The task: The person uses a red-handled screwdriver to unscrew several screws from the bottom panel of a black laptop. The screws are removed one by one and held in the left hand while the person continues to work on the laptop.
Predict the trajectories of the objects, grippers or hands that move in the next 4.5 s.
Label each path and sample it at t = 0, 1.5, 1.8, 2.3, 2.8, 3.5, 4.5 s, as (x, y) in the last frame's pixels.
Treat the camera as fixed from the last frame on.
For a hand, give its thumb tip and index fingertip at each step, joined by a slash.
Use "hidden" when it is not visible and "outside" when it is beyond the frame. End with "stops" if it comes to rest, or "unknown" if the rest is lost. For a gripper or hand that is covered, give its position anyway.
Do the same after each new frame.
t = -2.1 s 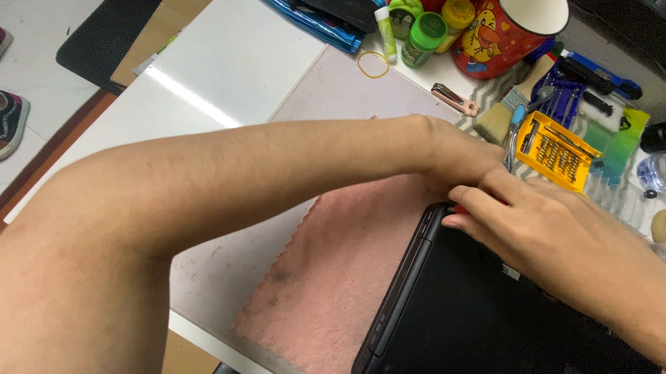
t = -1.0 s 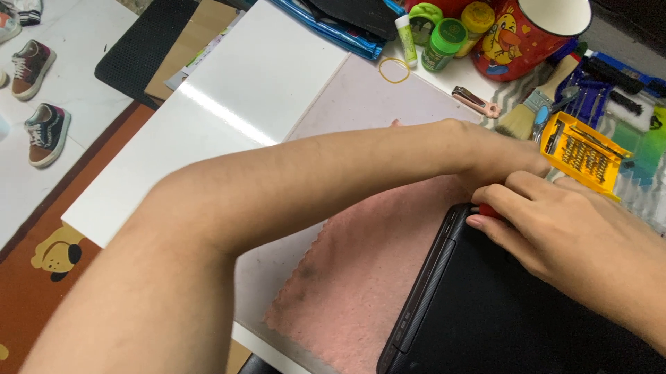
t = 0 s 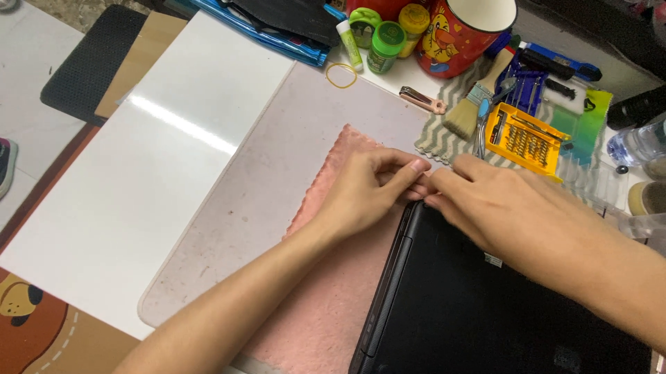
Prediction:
red-handled screwdriver: hidden hidden (533, 179) (511, 213) (478, 204) (461, 174) (418, 236)
left hand: (423, 166)/(432, 171) (411, 157)/(427, 167) (421, 172)/(433, 178) (411, 177)/(425, 171) (396, 145)/(415, 160) (397, 146)/(435, 172) (362, 260)/(389, 242)
right hand: (431, 209)/(441, 189) (453, 211)/(446, 205) (553, 176)/(517, 163) (496, 214)/(517, 238) (455, 211)/(451, 191) (435, 184)/(439, 199) (402, 252)/(413, 245)

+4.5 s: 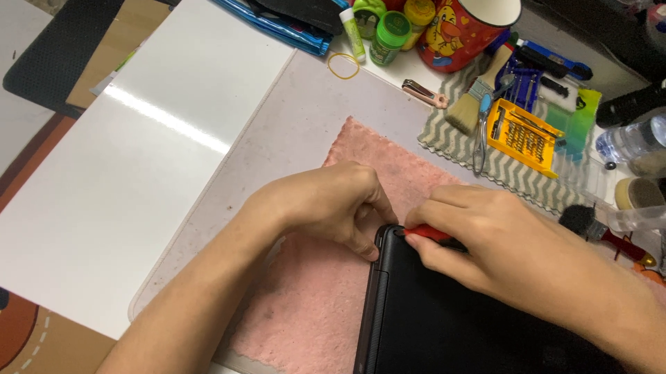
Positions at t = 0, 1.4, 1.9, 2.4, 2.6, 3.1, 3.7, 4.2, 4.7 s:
red-handled screwdriver: (429, 233) (509, 209) outside (613, 167) (608, 173) (593, 190) (568, 219) (488, 233) (527, 211)
small dark metal magnet ball: (611, 165) (611, 165) (611, 165) hidden hidden hidden (525, 199) (447, 212) (443, 206)
left hand: (368, 258)/(395, 239) (427, 236)/(469, 216) (406, 207)/(411, 208) (373, 184)/(389, 183) (380, 174)/(398, 183) (374, 170)/(394, 179) (433, 205)/(433, 206) (440, 217)/(448, 212) (444, 216)/(442, 212)
right hand: (412, 250)/(423, 243) (519, 219)/(499, 199) outside (649, 186)/(632, 187) (644, 190)/(623, 187) (639, 170)/(625, 170) (529, 210)/(520, 199) (456, 233)/(444, 205) (544, 233)/(511, 221)

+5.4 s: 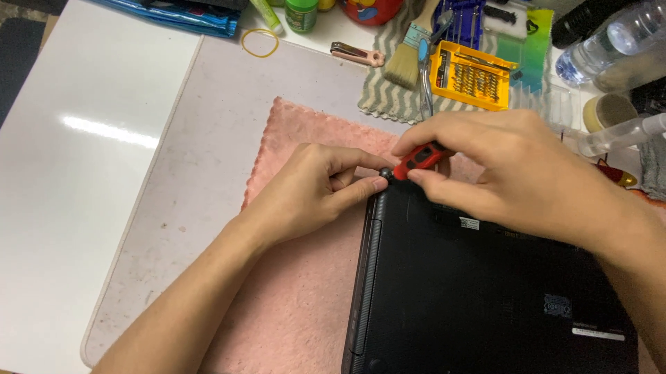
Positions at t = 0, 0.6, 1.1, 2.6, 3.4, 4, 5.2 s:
red-handled screwdriver: (418, 159) (446, 138) (439, 154) outside outside hidden outside
small dark metal magnet ball: (385, 173) (398, 162) (395, 166) (284, 107) (268, 253) (267, 258) outside
small black screws: hidden hidden (371, 189) hidden (299, 284) (293, 285) hidden
left hand: (384, 185)/(402, 167) (392, 169)/(411, 165) (370, 160)/(412, 166) (267, 100)/(298, 103) (258, 250)/(278, 247) (267, 248)/(275, 260) outside
right hand: (413, 182)/(397, 152) (439, 166)/(430, 115) (438, 167)/(437, 139) outside outside outside outside

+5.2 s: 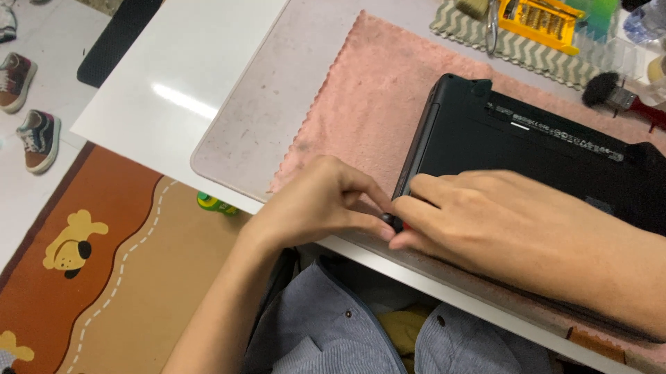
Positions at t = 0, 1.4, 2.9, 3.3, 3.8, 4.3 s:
red-handled screwdriver: (406, 224) (421, 215) (527, 146) (598, 176) (567, 232) hidden
small dark metal magnet ball: (388, 219) hidden (472, 162) (538, 178) (441, 110) (454, 132)
left hand: (392, 240)/(391, 218) (402, 237)/(408, 231) (473, 142)/(475, 178) (540, 157)/(525, 204) (447, 102)/(451, 118) (452, 114)/(464, 137)
right hand: (394, 252)/(423, 227) (434, 239)/(409, 238) (509, 159)/(507, 145) (569, 185)/(569, 179) (543, 235)/(539, 230) (502, 235)/(543, 242)

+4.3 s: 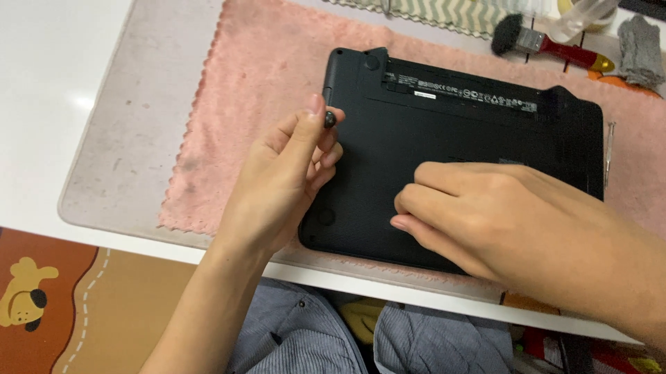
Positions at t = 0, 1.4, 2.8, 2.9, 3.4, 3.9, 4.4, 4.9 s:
small dark metal magnet ball: (329, 119) (296, 112) (319, 116) (317, 121) (353, 179) (392, 223) (384, 221) (392, 222)
left hand: (318, 100)/(344, 122) (283, 81)/(311, 120) (311, 108)/(333, 114) (310, 97)/(329, 127) (367, 193)/(354, 177) (405, 247)/(386, 235) (397, 246)/(384, 227) (398, 245)/(388, 221)
right hand: (401, 226)/(442, 225) (391, 255)/(442, 231) (396, 219)/(435, 208) (405, 221)/(433, 219) (441, 229)/(423, 233) (425, 256)/(413, 232) (396, 246)/(417, 218) (417, 242)/(421, 237)

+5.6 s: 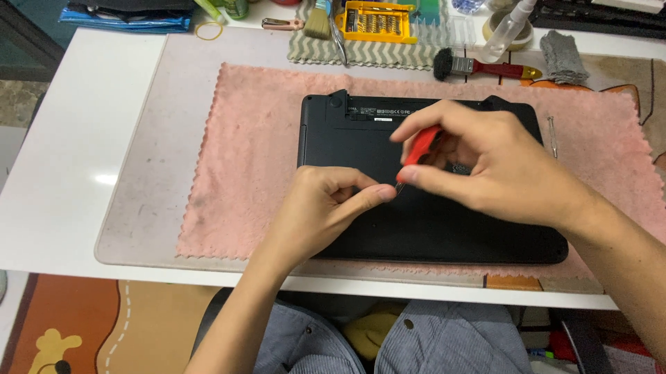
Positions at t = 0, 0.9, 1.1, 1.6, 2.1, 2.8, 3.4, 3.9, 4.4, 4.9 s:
red-handled screwdriver: (419, 152) (409, 187) (415, 184) (543, 149) (649, 222) hidden hidden (596, 233) (593, 224) (598, 225)
small dark metal magnet ball: hidden (384, 204) (388, 201) (495, 166) (609, 221) hidden hidden hidden hidden hidden
small black screws: hidden hidden hidden hidden hidden hidden (485, 163) (502, 165) (502, 174) hidden
left hand: (390, 192)/(383, 206) (353, 232)/(352, 224) (367, 231)/(363, 217) (430, 182)/(427, 188) (481, 126)/(487, 113) (505, 148)/(525, 123) (501, 136)/(511, 123) (524, 138)/(541, 122) (517, 131)/(552, 129) (521, 140)/(532, 157)
right hand: (405, 180)/(395, 144) (399, 210)/(395, 180) (403, 206)/(404, 177) (532, 156)/(545, 130) (629, 226)/(638, 205) (569, 249)/(639, 254) (582, 249)/(603, 251) (615, 267)/(616, 268) (565, 262)/(591, 250) (558, 249)/(603, 246)

